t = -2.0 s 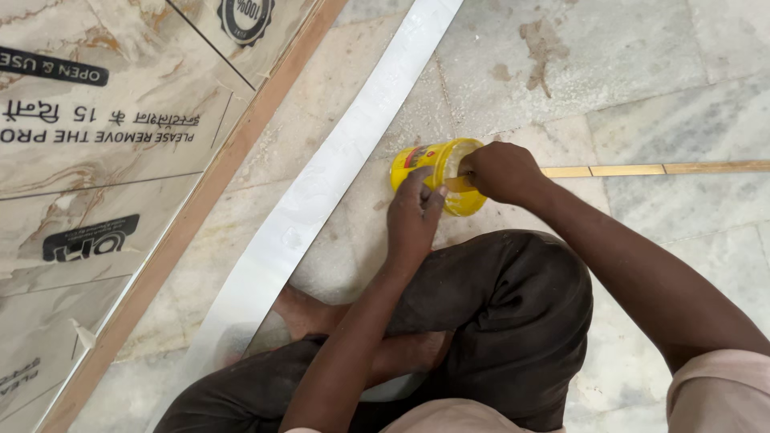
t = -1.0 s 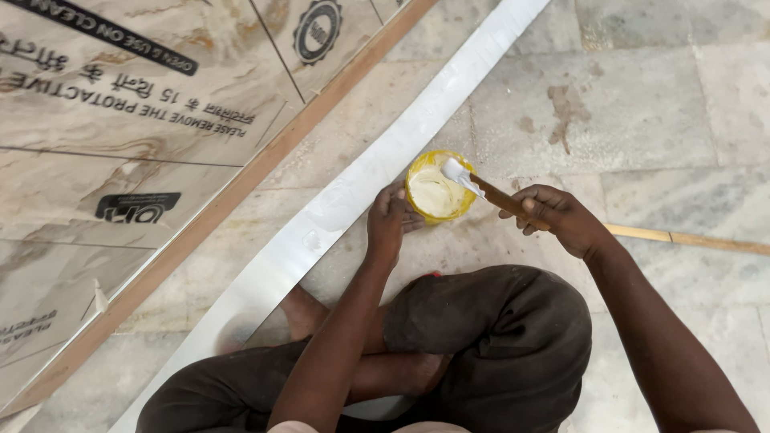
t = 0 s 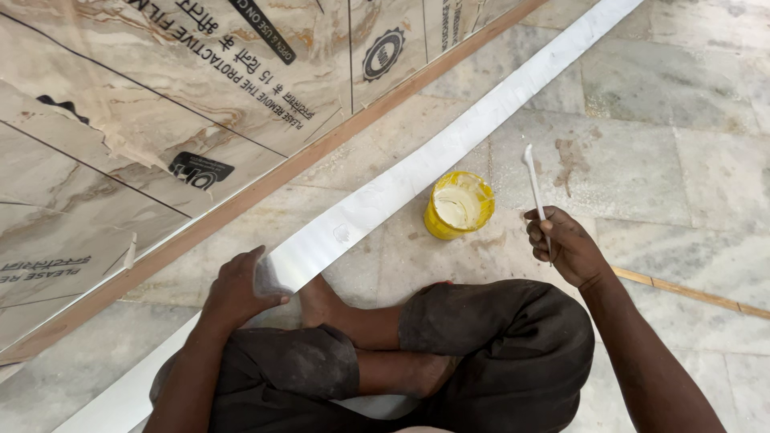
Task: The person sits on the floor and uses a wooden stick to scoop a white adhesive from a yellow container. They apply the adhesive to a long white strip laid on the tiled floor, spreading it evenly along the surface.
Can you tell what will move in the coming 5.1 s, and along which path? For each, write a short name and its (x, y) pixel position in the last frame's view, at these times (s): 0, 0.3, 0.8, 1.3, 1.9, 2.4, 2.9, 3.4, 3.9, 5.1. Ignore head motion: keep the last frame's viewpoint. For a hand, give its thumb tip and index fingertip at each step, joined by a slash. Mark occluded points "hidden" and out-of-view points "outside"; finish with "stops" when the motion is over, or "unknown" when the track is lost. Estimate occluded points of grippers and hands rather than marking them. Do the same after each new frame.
yellow adhesive container: (458, 204) (458, 204) (458, 204) (458, 204) (458, 204) (458, 204) (465, 211) (472, 214) (474, 217) (455, 198)
flat spreader stick: (538, 202) (501, 214) (356, 264) (382, 250) (372, 270) (521, 219) (502, 219) (475, 213) (468, 237) (503, 209)
left hand: (286, 302)/(259, 249) (290, 312)/(267, 248) (303, 313)/(275, 254) (305, 310)/(276, 255) (305, 312)/(271, 252) (401, 212)/(395, 197) (438, 213)/(432, 207) (453, 228)/(444, 211) (454, 234)/(446, 217) (408, 219)/(411, 223)
right hand: (542, 222)/(527, 219) (516, 219)/(484, 223) (373, 280)/(373, 259) (406, 266)/(403, 245) (379, 263)/(383, 284) (535, 233)/(530, 248) (526, 231)/(528, 230) (490, 227)/(490, 229) (474, 239)/(473, 240) (519, 226)/(530, 217)

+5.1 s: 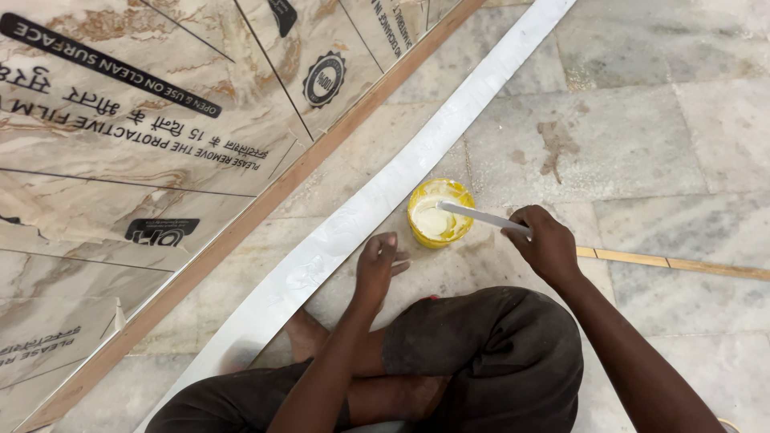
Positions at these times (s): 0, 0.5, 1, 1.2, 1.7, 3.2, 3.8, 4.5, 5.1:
flat spreader stick: (487, 218) (487, 207) (493, 208) (457, 217) (321, 328) (370, 277) (332, 262) (343, 247) (352, 242)
long white laminate strip: (361, 213) (361, 213) (361, 213) (351, 230) (366, 211) (350, 211) (348, 211) (351, 206) (353, 205)
left hand: (392, 238)/(397, 239) (266, 295)/(268, 287) (231, 323)/(211, 305) (253, 347)/(223, 301) (264, 358)/(231, 298) (272, 350)/(243, 295) (271, 348)/(238, 292) stops
right hand: (505, 233)/(516, 223) (513, 221)/(522, 212) (494, 222)/(507, 220) (463, 239)/(468, 233) (334, 344)/(326, 317) (380, 276)/(378, 283) (352, 286)/(340, 264) (357, 264)/(348, 244) (358, 267)/(357, 244)

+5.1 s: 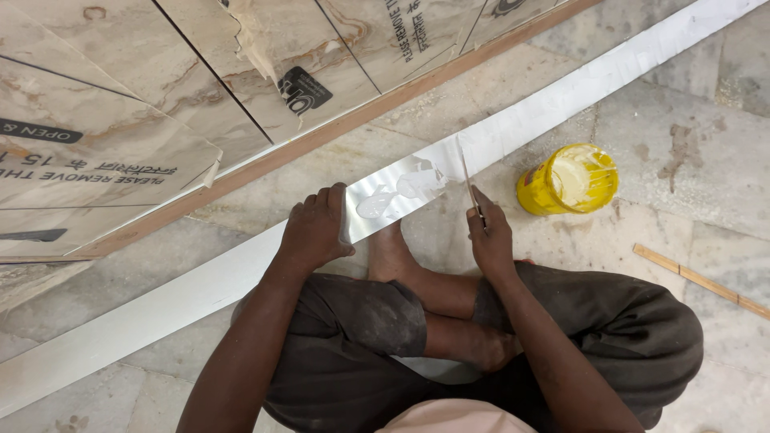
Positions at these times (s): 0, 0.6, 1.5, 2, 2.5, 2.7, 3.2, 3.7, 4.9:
flat spreader stick: (470, 186) (455, 205) (455, 234) (430, 213) (444, 191) (411, 194) (442, 194) (440, 218) (490, 194)
right hand: (469, 214)/(473, 190) (465, 236)/(465, 210) (462, 258)/(461, 233) (437, 241)/(434, 215) (452, 221)/(451, 195) (425, 227)/(419, 199) (450, 223)/(450, 197) (443, 249)/(444, 218) (488, 228)/(496, 197)

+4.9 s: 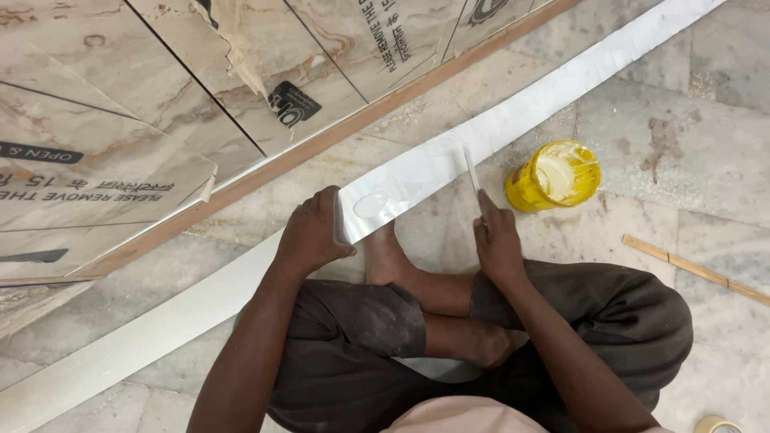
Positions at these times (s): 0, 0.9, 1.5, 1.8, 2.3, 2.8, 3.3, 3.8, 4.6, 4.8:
flat spreader stick: (478, 189) (468, 197) (474, 192) (425, 210) (423, 200) (425, 206) (491, 199) (469, 178) (461, 196) (431, 196)
long white laminate strip: (460, 147) (462, 148) (463, 148) (462, 148) (456, 153) (459, 155) (483, 148) stops
left hand: (354, 256)/(335, 190) (355, 254)/(334, 187) (357, 255)/(336, 191) (357, 255)/(335, 191) (356, 254)/(336, 192) (360, 255)/(344, 193) (415, 231)/(394, 172) (367, 263)/(348, 195) (365, 256)/(349, 198) (366, 257)/(350, 197)
right hand: (478, 222)/(484, 191) (459, 225)/(471, 196) (474, 221)/(480, 194) (430, 241)/(430, 211) (438, 240)/(432, 207) (434, 237)/(430, 205) (496, 228)/(490, 208) (480, 207)/(476, 183) (474, 226)/(469, 198) (455, 232)/(447, 204)

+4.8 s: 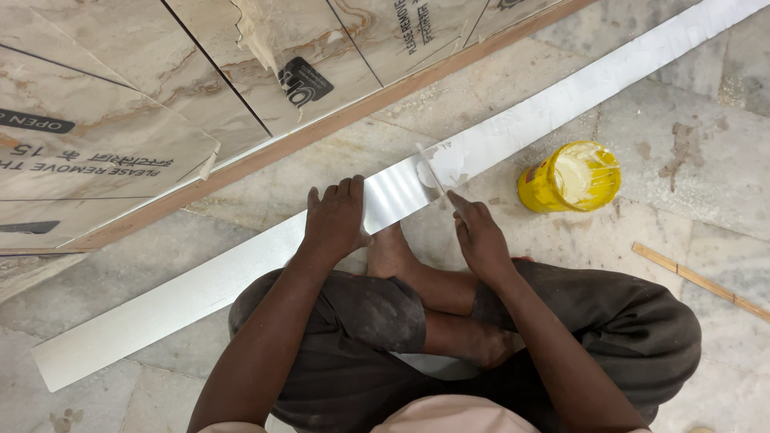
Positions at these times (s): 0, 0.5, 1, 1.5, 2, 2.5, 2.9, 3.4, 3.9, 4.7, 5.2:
flat spreader stick: (440, 185) (443, 173) (465, 170) (434, 194) (451, 215) (500, 194) (518, 192) (475, 195) (503, 179) (463, 205) (445, 197)
right hand: (462, 223)/(456, 194) (464, 207)/(452, 178) (466, 202)/(469, 175) (446, 221)/(446, 200) (449, 255)/(458, 225) (505, 216)/(497, 197) (507, 214)/(504, 205) (481, 235)/(479, 199) (512, 216)/(508, 183) (473, 239)/(474, 205) (457, 229)/(452, 198)

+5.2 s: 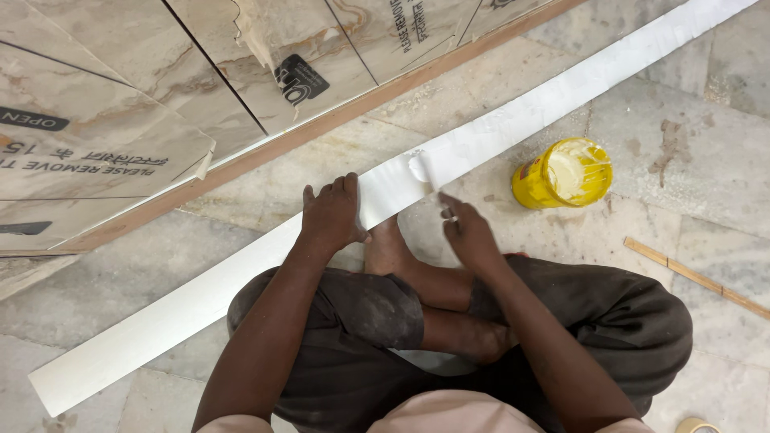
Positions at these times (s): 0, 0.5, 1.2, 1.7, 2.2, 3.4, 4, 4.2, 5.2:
flat spreader stick: (436, 191) (439, 179) (439, 179) (441, 195) (429, 217) (405, 217) (383, 186) (416, 188) (609, 244)
long white laminate strip: (490, 135) (488, 135) (488, 135) (488, 136) (488, 136) (489, 136) (490, 138) (489, 137) (521, 131)
left hand: (367, 244)/(350, 181) (367, 243)/(351, 182) (366, 239)/(352, 184) (366, 239)/(353, 184) (369, 239)/(354, 179) (370, 241)/(346, 177) (374, 239)/(347, 191) (375, 240)/(345, 190) (400, 215)/(388, 154)
right hand: (448, 223)/(443, 192) (457, 213)/(446, 182) (448, 209)/(443, 179) (444, 227)/(443, 195) (439, 248)/(434, 216) (424, 249)/(417, 218) (405, 221)/(393, 194) (430, 214)/(422, 183) (618, 262)/(609, 241)

